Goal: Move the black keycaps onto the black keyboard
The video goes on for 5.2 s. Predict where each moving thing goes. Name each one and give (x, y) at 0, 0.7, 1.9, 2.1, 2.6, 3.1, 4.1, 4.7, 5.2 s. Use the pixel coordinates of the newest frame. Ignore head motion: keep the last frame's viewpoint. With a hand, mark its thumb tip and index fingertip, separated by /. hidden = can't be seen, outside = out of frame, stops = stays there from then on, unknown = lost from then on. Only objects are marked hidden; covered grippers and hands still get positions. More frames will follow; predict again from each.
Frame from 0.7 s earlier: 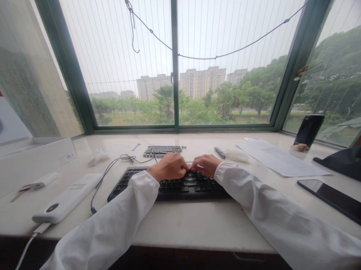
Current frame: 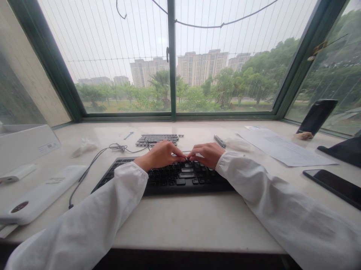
left hand: (184, 160)/(186, 157) (183, 161)/(186, 161) (181, 160)/(180, 164) (181, 160)/(185, 160) (184, 159)/(186, 158) (183, 158)/(187, 158) (183, 160)/(186, 160) stops

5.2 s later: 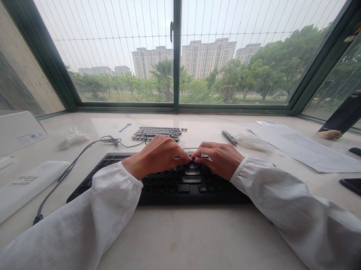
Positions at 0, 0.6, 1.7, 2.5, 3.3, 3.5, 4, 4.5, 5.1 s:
left hand: (188, 159)/(190, 162) (188, 159)/(189, 161) (181, 160)/(187, 166) (179, 155)/(191, 155) (188, 159)/(188, 157) (188, 159)/(189, 157) (188, 157)/(190, 156) (187, 159)/(189, 158) (183, 160)/(191, 161)
right hand: (197, 159)/(194, 159) (197, 158)/(194, 158) (205, 167)/(193, 165) (196, 158)/(192, 158) (196, 160)/(189, 156) (197, 159)/(190, 157) (198, 156)/(191, 155) (197, 160)/(193, 161) (201, 161)/(194, 164)

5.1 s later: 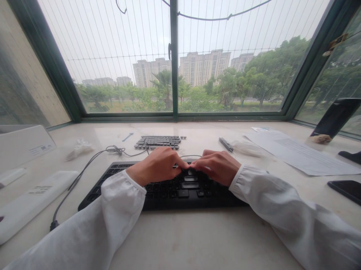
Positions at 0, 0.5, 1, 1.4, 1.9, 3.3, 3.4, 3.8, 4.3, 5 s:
left hand: (183, 168)/(190, 168) (182, 167)/(190, 169) (181, 168)/(187, 174) (178, 165)/(189, 166) (175, 162)/(187, 164) (176, 171)/(189, 182) (176, 171)/(189, 180) (174, 165)/(186, 171) (170, 152)/(178, 156) (164, 151)/(167, 155)
right hand: (199, 168)/(193, 171) (199, 168)/(194, 171) (204, 175)/(192, 171) (204, 173)/(191, 169) (206, 169)/(193, 165) (208, 171)/(195, 179) (208, 171)/(194, 178) (207, 167)/(193, 171) (211, 152)/(202, 153) (187, 137)/(188, 134)

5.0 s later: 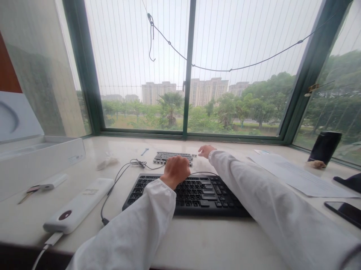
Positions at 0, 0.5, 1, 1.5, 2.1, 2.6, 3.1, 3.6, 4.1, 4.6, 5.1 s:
small black keycap: (196, 155) (196, 155) (207, 174) stops
left hand: (185, 166)/(185, 170) (186, 166)/(186, 170) (191, 171)/(194, 175) (196, 175)/(204, 178) (196, 177)/(208, 178) (197, 178)/(203, 182) stops
right hand: (198, 155)/(199, 152) (196, 156)/(197, 155) (208, 175)/(207, 173) (208, 178)/(207, 176) stops

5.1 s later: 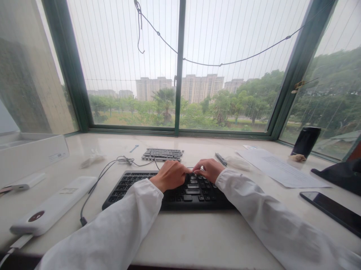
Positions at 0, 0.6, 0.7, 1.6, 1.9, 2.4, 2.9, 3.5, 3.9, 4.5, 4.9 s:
small black keycap: (183, 151) (183, 151) (183, 151) (183, 151) (183, 151) (183, 151) (183, 151) (183, 151) (183, 151) (184, 150) (188, 161)
left hand: (184, 173)/(191, 175) (184, 174)/(191, 175) (184, 174)/(191, 176) (184, 174)/(191, 175) (185, 174)/(192, 175) (186, 175)/(187, 177) (185, 171)/(186, 174) (176, 164)/(178, 165) (170, 162)/(171, 165) (171, 163)/(173, 163) (174, 163)/(179, 164)
right hand: (195, 172)/(194, 172) (195, 172)/(194, 172) (196, 172)/(193, 172) (194, 173)/(194, 171) (195, 173)/(194, 172) (196, 172)/(194, 173) (197, 170)/(195, 173) (197, 166)/(196, 169) (189, 154)/(189, 153) (185, 150)/(186, 149) (191, 161)/(191, 161)

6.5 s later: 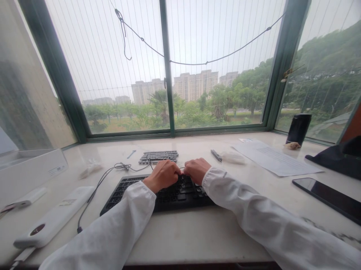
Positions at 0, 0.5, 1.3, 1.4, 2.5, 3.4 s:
left hand: (175, 173)/(183, 173) (176, 176)/(179, 178) (163, 163)/(167, 164) (162, 163)/(164, 165) (159, 163)/(160, 167) (160, 164)/(161, 165)
right hand: (190, 175)/(188, 176) (189, 176)/(187, 177) (193, 161)/(190, 162) (194, 161)/(191, 162) (187, 164)/(187, 164) (181, 150)/(183, 149)

